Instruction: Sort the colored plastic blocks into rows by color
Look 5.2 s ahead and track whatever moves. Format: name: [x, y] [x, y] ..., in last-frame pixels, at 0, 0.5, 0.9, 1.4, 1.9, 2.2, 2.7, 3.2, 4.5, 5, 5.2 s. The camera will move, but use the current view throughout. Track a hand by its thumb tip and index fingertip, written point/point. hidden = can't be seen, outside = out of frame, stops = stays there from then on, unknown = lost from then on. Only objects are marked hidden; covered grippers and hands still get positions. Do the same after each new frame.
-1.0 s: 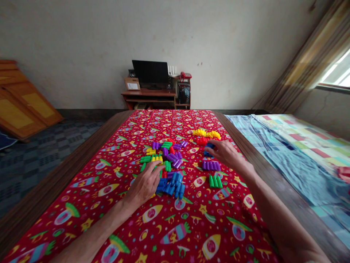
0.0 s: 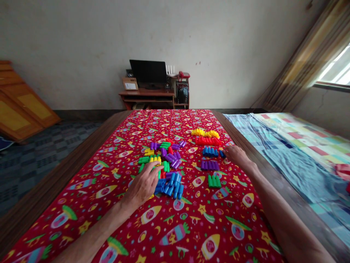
blue plastic block: [175, 179] [175, 179] [178, 183] [203, 150] [219, 151] stops
blue plastic block: [178, 191] [178, 191] [178, 191] [178, 191] [178, 191] [178, 191] [178, 191] hidden [227, 154] stops
blue plastic block: [168, 189] [168, 189] [168, 189] [168, 189] [168, 189] [168, 189] [168, 189] [168, 189] [168, 189] [175, 194] [178, 196]
right hand: [224, 152]/[226, 156] [208, 153]/[207, 156] [175, 190]/[175, 184] [203, 149]/[201, 150] [222, 147]/[221, 150] [221, 148]/[221, 152] [201, 158]/[202, 162] unknown

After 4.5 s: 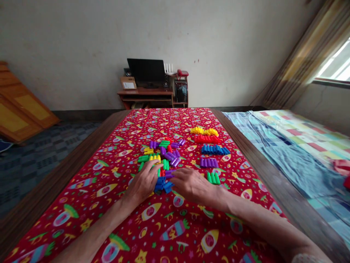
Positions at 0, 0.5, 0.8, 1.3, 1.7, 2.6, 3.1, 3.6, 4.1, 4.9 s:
blue plastic block: [168, 187] [174, 191] [178, 193] [179, 190] [218, 141] [223, 150] stops
green plastic block: [166, 164] [166, 164] [166, 164] [166, 164] [166, 164] [166, 164] [166, 164] [166, 164] [176, 163] [196, 160]
left hand: [156, 172]/[164, 165] [156, 172]/[164, 165] [157, 171]/[164, 165] [156, 172]/[163, 165] [157, 172]/[163, 166] [156, 172]/[164, 165] [157, 171]/[164, 165] [154, 168]/[156, 158] [157, 175]/[159, 163] [162, 173]/[165, 169]
right hand: [174, 187]/[176, 189] [179, 198]/[172, 199] [180, 200]/[179, 195] [184, 192]/[177, 192] [216, 146]/[212, 140] [229, 150]/[224, 146] [229, 147]/[225, 150] [169, 181]/[167, 178] [169, 171]/[165, 170] [199, 162]/[199, 163]

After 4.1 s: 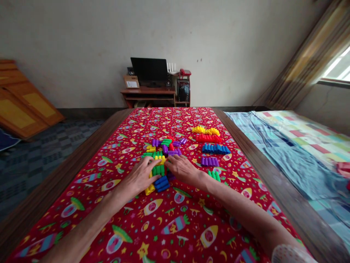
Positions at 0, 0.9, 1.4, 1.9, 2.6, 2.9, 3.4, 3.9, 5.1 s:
green plastic block: [177, 161] [197, 158] [226, 177] [226, 177] [233, 174] [232, 176] [231, 177] hidden hidden
green plastic block: [159, 171] [159, 172] [197, 184] [204, 181] [213, 177] [215, 178] [216, 175] [211, 175] hidden
green plastic block: [214, 175] [214, 175] [214, 175] [219, 176] [223, 177] [223, 178] [223, 176] [219, 174] hidden
green plastic block: hidden hidden [149, 165] [149, 165] [149, 165] [149, 165] [149, 165] hidden [185, 177]
left hand: [158, 172]/[161, 161] [163, 170]/[167, 166] [197, 189]/[202, 176] [194, 186]/[198, 188] [207, 194]/[212, 180] [215, 185]/[215, 177] [217, 184]/[216, 175] [159, 154]/[161, 150] [181, 169]/[182, 161]
right hand: [171, 168]/[167, 167] [200, 160]/[200, 161] [225, 173]/[227, 177] unknown

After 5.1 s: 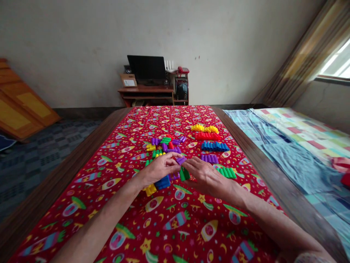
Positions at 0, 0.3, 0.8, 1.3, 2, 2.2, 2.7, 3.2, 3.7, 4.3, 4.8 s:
green plastic block: [185, 174] [212, 168] [212, 172] [210, 172] [210, 172] [210, 172] [210, 172] hidden hidden hidden hidden
green plastic block: [149, 170] [149, 170] [151, 164] [158, 155] [224, 169] [223, 171] hidden hidden hidden hidden hidden
green plastic block: hidden hidden hidden hidden hidden [156, 153] [154, 155] [184, 181] [219, 175] [223, 172] hidden
left hand: [181, 167]/[182, 158] [150, 156]/[150, 151] [151, 166]/[152, 161] [159, 157]/[157, 153] [163, 151]/[164, 149] [156, 151]/[157, 148] [159, 158]/[159, 151] [188, 181]/[187, 151] [196, 178]/[199, 165] [171, 155]/[177, 153] [157, 165]/[156, 162]
right hand: [184, 179]/[181, 169] [215, 172]/[210, 163] [211, 178]/[208, 170] [205, 174]/[198, 168] [222, 174]/[217, 166] [222, 176]/[217, 169] [218, 177]/[210, 173] [193, 192]/[184, 172] [224, 184]/[216, 169] [235, 176]/[228, 166] [221, 179]/[213, 178]

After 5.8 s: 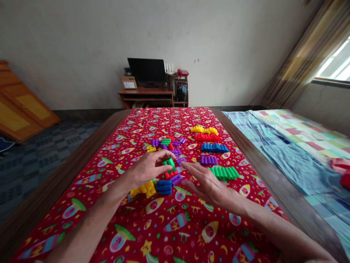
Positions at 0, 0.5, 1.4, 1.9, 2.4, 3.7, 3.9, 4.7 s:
green plastic block: [170, 165] [196, 178] [217, 171] [215, 170] [215, 170] hidden hidden hidden
green plastic block: [149, 175] [149, 175] [149, 175] [150, 175] [169, 172] [228, 172] stops
red plastic block: [166, 163] [175, 161] stops
left hand: [174, 167]/[175, 160] [194, 185]/[207, 177] [152, 153]/[153, 150] [147, 180]/[153, 171] [176, 174]/[175, 164] [170, 181]/[173, 170] [176, 185]/[179, 171] [172, 176]/[174, 169]
right hand: [186, 184]/[180, 163] [193, 183]/[188, 180] [218, 178]/[215, 168] [208, 188]/[203, 187] [177, 184]/[168, 175] [226, 164]/[227, 169] [226, 163]/[226, 168] [183, 176]/[179, 178]

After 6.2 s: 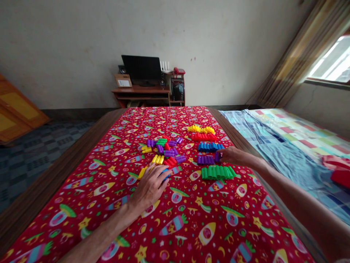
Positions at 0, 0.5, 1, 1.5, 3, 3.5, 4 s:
purple plastic block: [180, 159] [193, 158] [202, 158] stops
left hand: [166, 178]/[172, 173] [198, 163]/[202, 156] [205, 163]/[205, 157] [187, 152]/[188, 150] [173, 161]/[172, 157] [201, 161]/[202, 152] [204, 163]/[205, 155]
right hand: [220, 160]/[218, 159] [223, 161]/[222, 163] [222, 161]/[215, 159] [221, 154]/[217, 154] [226, 162]/[218, 157] [227, 148]/[224, 147] [223, 147]/[218, 146]

